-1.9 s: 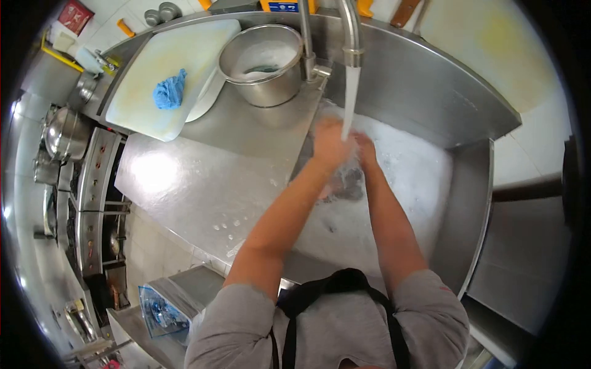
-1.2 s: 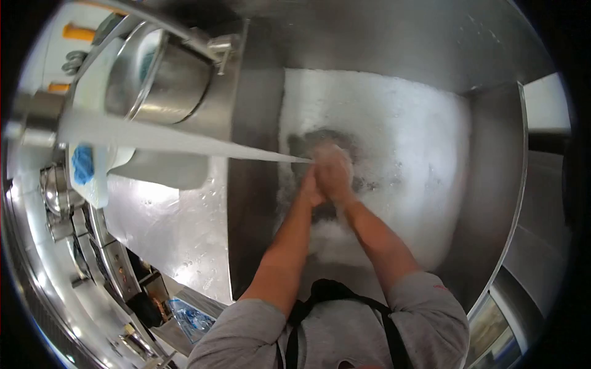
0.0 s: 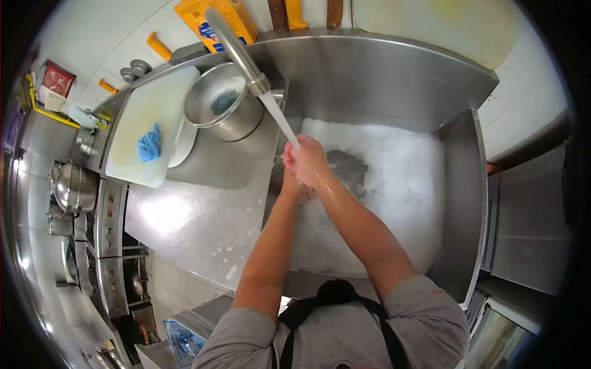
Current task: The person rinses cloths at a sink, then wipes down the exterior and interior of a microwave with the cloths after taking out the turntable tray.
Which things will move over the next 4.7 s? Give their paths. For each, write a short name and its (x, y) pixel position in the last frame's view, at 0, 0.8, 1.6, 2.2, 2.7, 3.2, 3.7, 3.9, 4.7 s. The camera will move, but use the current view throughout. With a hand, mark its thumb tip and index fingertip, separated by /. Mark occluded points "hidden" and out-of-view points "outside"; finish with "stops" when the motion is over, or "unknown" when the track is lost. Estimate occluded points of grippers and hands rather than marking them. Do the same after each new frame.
peach-pink cloth: (292, 159) (302, 156) (293, 161) (309, 164) (303, 179) (291, 162) (297, 158) (282, 174) (307, 180)
left hand: (305, 160)/(304, 156) (303, 136)/(303, 138) (279, 138)/(288, 134) (297, 140)/(306, 143) (182, 200)/(176, 196) (262, 154)/(251, 144) (291, 149)/(296, 148) (302, 151)/(309, 150) (301, 167)/(310, 167)
right hand: (289, 150)/(285, 147) (294, 132)/(297, 138) (286, 165)/(289, 156) (295, 152)/(301, 147) (289, 150)/(293, 152) (284, 147)/(284, 152) (318, 159)/(323, 156) (276, 178)/(278, 173) (283, 160)/(291, 167)

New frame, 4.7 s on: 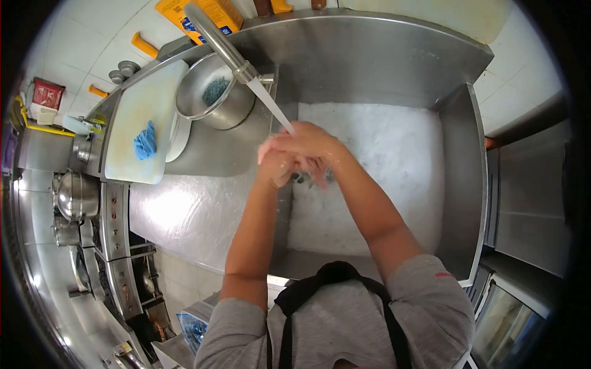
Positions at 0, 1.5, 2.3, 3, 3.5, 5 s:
blue cloth: (145, 142) (145, 142) (145, 142) (145, 142) (145, 142) (288, 103)
peach-pink cloth: (303, 161) (280, 144) (298, 151) (286, 139) (292, 152) (301, 125)
left hand: (296, 149)/(305, 149) (270, 132)/(282, 126) (293, 125)/(300, 128) (266, 120)/(281, 116) (178, 111)/(173, 111) (290, 123)/(287, 101)
right hand: (277, 144)/(286, 150) (301, 146)/(304, 140) (294, 122)/(300, 125) (285, 145)/(287, 142) (285, 128)/(286, 134) (324, 77)/(296, 82)

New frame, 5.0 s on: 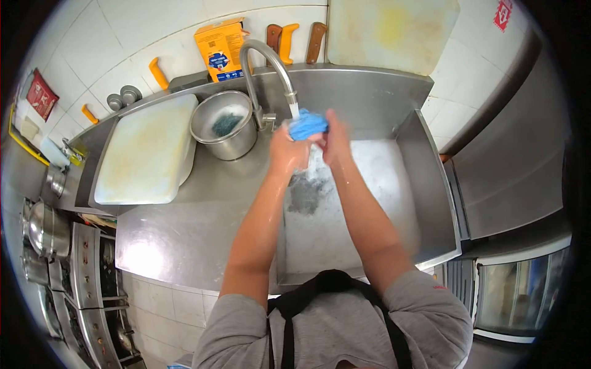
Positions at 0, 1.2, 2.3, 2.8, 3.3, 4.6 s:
blue cloth: (307, 125) (356, 198) hidden hidden hidden hidden
left hand: (311, 138)/(304, 125) (379, 195)/(379, 194) outside unknown
right hand: (332, 108)/(311, 113) (366, 156)/(349, 163) outside unknown

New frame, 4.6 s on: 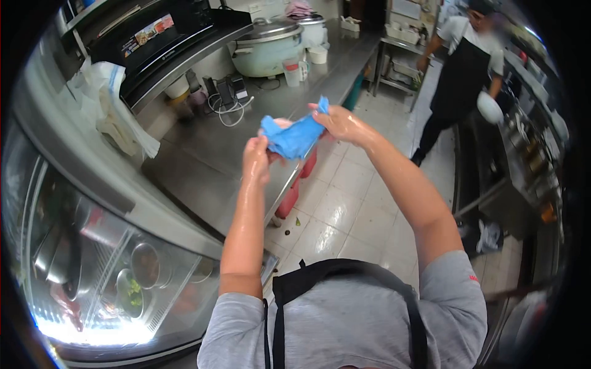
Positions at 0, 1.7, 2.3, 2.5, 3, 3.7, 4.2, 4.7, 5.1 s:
blue cloth: (295, 136) outside (185, 6) (151, 22) (193, 11) (174, 37) (146, 58) (146, 68) (138, 71)
peach-pink cloth: (281, 125) (206, 59) (146, 88) stops
left hand: (263, 133)/(267, 137) (216, 56)/(199, 63) (149, 79)/(142, 86) (148, 81)/(143, 90) (150, 83)/(137, 90) (150, 79)/(141, 83) (149, 78)/(144, 80) (149, 80)/(146, 83) (149, 78)/(149, 83)
right hand: (312, 112)/(310, 112) outside (160, 17)/(162, 12) (147, 18)/(148, 15) (186, 27)/(181, 24) (176, 40)/(167, 36) (152, 58)/(155, 55) (164, 66)/(158, 69) (138, 78)/(131, 77)

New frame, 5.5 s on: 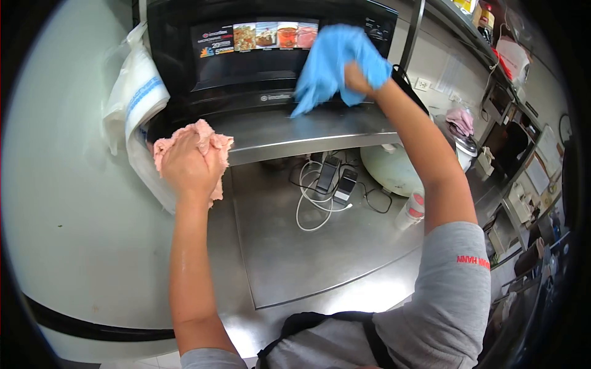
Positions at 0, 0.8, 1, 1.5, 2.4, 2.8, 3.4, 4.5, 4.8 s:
blue cloth: (336, 62) (374, 41) (377, 32) (370, 76) (361, 91) (381, 62) (388, 47) (381, 74) (378, 82)
peach-pink cloth: (198, 154) (202, 154) (204, 151) (206, 151) (202, 153) (203, 150) (205, 148) (240, 132) (248, 129)
right hand: (334, 64)/(329, 46) (348, 30)/(357, 16) (359, 23)/(366, 17) (350, 65)/(353, 59) (355, 65)/(341, 74) (357, 37)/(363, 35) (387, 32)/(381, 35) unknown

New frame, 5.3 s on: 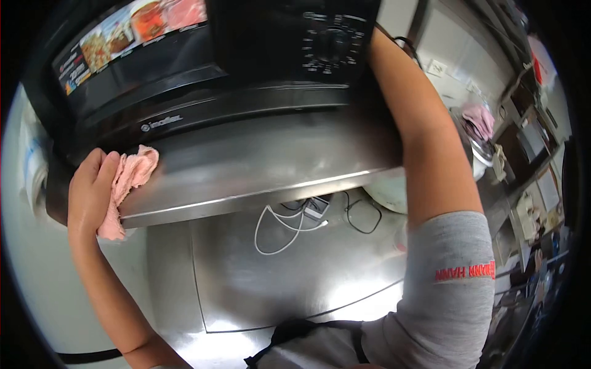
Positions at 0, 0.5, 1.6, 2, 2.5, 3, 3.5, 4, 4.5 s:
blue cloth: hidden hidden (329, 115) (90, 155) (109, 133) (75, 191) (104, 171) (386, 157) (457, 132)
peach-pink cloth: (127, 184) (125, 190) (61, 229) (77, 232) (73, 239) (85, 245) (114, 280) (67, 295) (145, 251)
left hand: (113, 154)/(105, 175) (109, 162)/(102, 182) (42, 214)/(49, 210) (59, 212)/(61, 207) (58, 220)/(60, 212) (63, 228)/(74, 221) (81, 264)/(97, 262) (40, 303)/(47, 266) (111, 250)/(112, 203)
right hand: (331, 36)/(334, 32) (350, 78)/(347, 73) (338, 117)/(334, 108) (95, 172)/(84, 163) (111, 161)/(104, 159) (90, 206)/(83, 201) (91, 218)/(95, 196) (359, 193)/(370, 173) (471, 130)/(468, 114)

